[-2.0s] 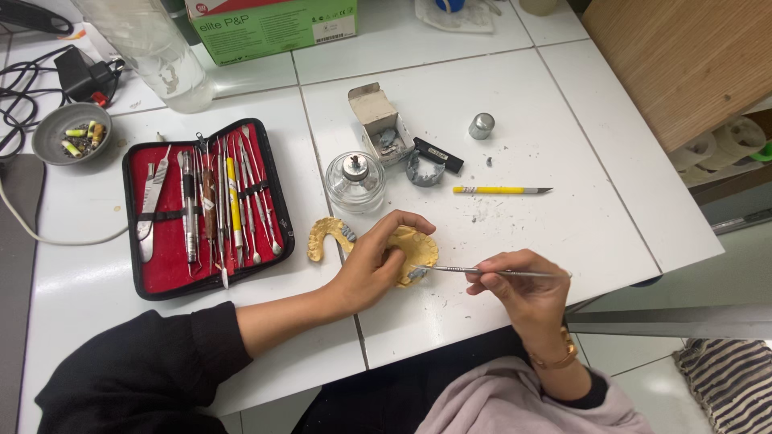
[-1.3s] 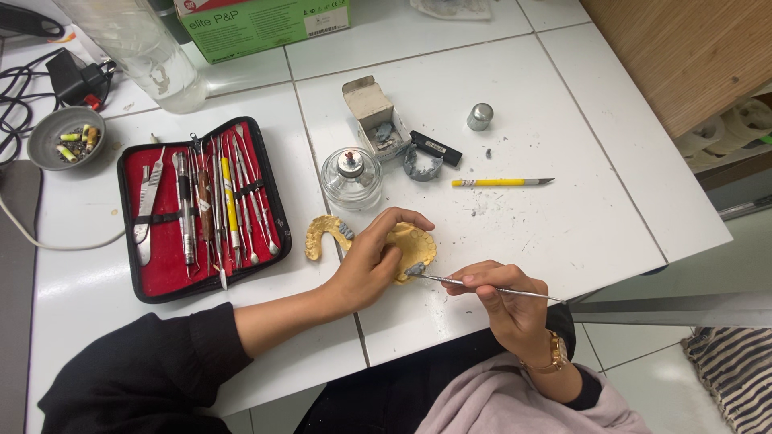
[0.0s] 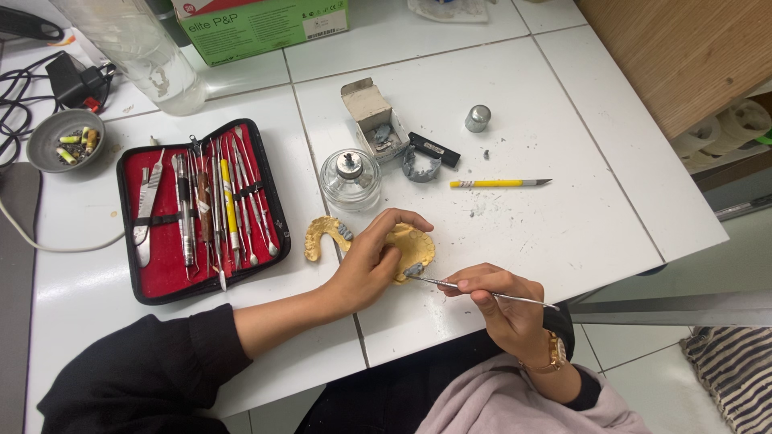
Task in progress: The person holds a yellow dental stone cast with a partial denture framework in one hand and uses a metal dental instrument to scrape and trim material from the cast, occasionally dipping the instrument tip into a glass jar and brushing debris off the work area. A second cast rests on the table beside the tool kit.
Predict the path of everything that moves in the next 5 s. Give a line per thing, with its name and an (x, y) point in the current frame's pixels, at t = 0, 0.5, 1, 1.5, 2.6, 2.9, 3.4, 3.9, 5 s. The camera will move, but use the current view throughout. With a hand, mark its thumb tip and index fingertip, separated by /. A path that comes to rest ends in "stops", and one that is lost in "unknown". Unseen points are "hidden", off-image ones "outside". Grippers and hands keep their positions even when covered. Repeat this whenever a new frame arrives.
right hand: (475, 295)/(464, 284) (475, 294)/(464, 285) (479, 294)/(467, 285) (477, 295)/(466, 286) (476, 302)/(465, 290) (479, 301)/(468, 289) (487, 295)/(474, 284) (492, 294)/(482, 282) (500, 286)/(490, 277)

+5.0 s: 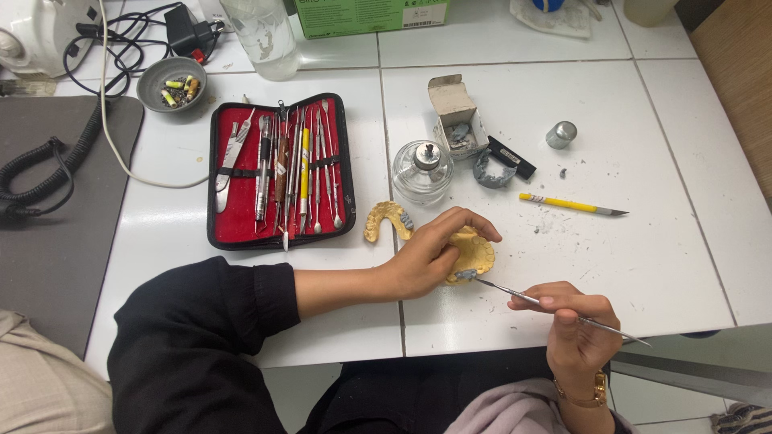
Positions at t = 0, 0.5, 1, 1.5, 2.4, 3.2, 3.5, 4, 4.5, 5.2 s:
metal dental wax carver: (560, 311) (560, 311) (599, 281) (492, 188) (486, 188) (485, 192) (485, 192) (483, 192) (486, 191) (486, 185)
left hand: (452, 251)/(492, 236) (449, 253)/(490, 238) (452, 251)/(490, 235) (450, 251)/(487, 234) (450, 245)/(486, 229) (452, 251)/(487, 232) (451, 253)/(486, 232) (453, 245)/(480, 223) (450, 251)/(485, 233) (452, 250)/(487, 236)
right hand: (564, 308)/(552, 297) (565, 310)/(553, 299) (579, 269)/(605, 261) (475, 184)/(493, 183) (474, 190)/(492, 191) (472, 196)/(490, 198) (472, 195)/(490, 197) (472, 197)/(490, 197) (472, 191)/(490, 194) (475, 185)/(491, 187)

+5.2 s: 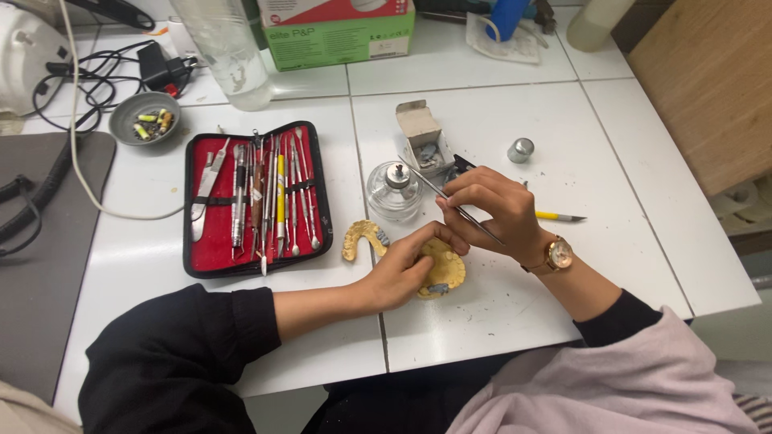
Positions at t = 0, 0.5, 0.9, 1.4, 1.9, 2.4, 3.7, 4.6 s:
metal dental wax carver: (450, 200) (564, 266) (564, 285) (554, 276) (545, 271) (567, 288) (543, 295) (542, 291)
right hand: (440, 201)/(455, 202) (551, 261)/(572, 263) (553, 279)/(565, 282) (545, 279)/(553, 277) (542, 278)/(543, 273) (557, 281)/(568, 283) (537, 295)/(547, 297) (533, 292)/(542, 293)

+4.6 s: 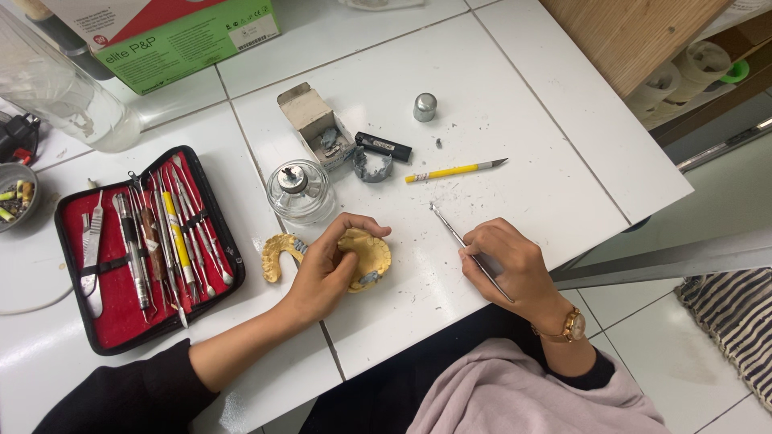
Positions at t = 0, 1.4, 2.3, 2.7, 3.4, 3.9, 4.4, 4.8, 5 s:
metal dental wax carver: (472, 252) (479, 245) (480, 245) (448, 240) (363, 195) (354, 199) stops
right hand: (464, 256)/(472, 255) (472, 246)/(482, 245) (472, 247)/(482, 244) (436, 243)/(448, 232) (355, 198)/(362, 189) (347, 207)/(352, 195) stops

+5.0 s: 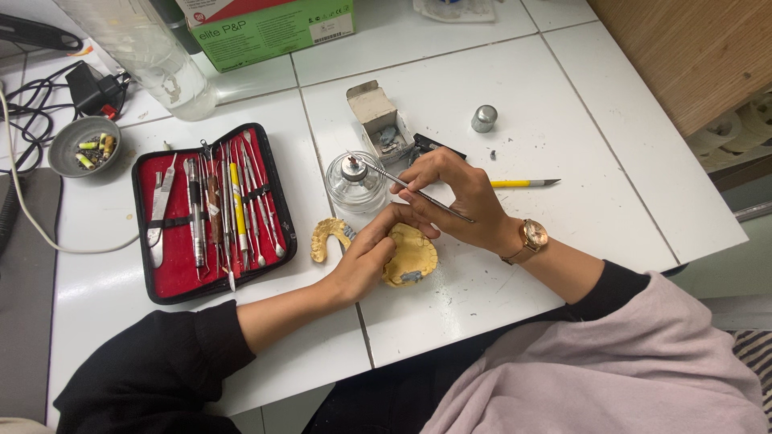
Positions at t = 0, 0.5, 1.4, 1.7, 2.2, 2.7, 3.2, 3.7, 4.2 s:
metal dental wax carver: (414, 190) (412, 189) (498, 280) (496, 280) (495, 283) (496, 282) stops
right hand: (408, 198)/(414, 187) (408, 198)/(414, 190) (496, 284)/(508, 278) (493, 282)/(504, 277) (491, 287)/(504, 282) (492, 285)/(503, 280) stops

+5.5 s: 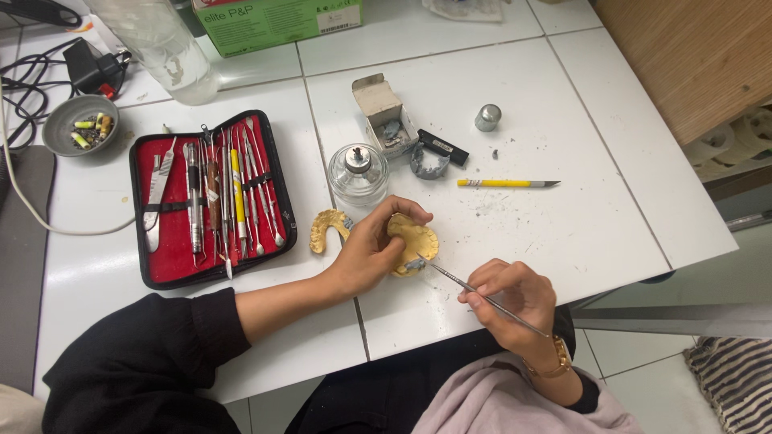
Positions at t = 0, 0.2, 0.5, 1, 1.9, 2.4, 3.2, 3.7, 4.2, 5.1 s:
yellow upper-jaw dental cast: (411, 245) (414, 244) (413, 245) (413, 247) (411, 248) (427, 275) (425, 260) stops
metal dental wax carver: (486, 299) (486, 303) (495, 302) (507, 296) (505, 295) (520, 290) (515, 280) stops
left hand: (396, 244)/(422, 218) (398, 243)/(422, 218) (398, 243)/(428, 226) (391, 240)/(400, 245) (408, 289)/(431, 242) (430, 309)/(442, 265) (429, 293)/(438, 248) stops
right hand: (473, 296)/(486, 292) (472, 297)/(487, 295) (483, 296)/(498, 294) (497, 292)/(513, 292) (499, 290)/(513, 290) (509, 291)/(517, 281) (504, 286)/(496, 269) stops

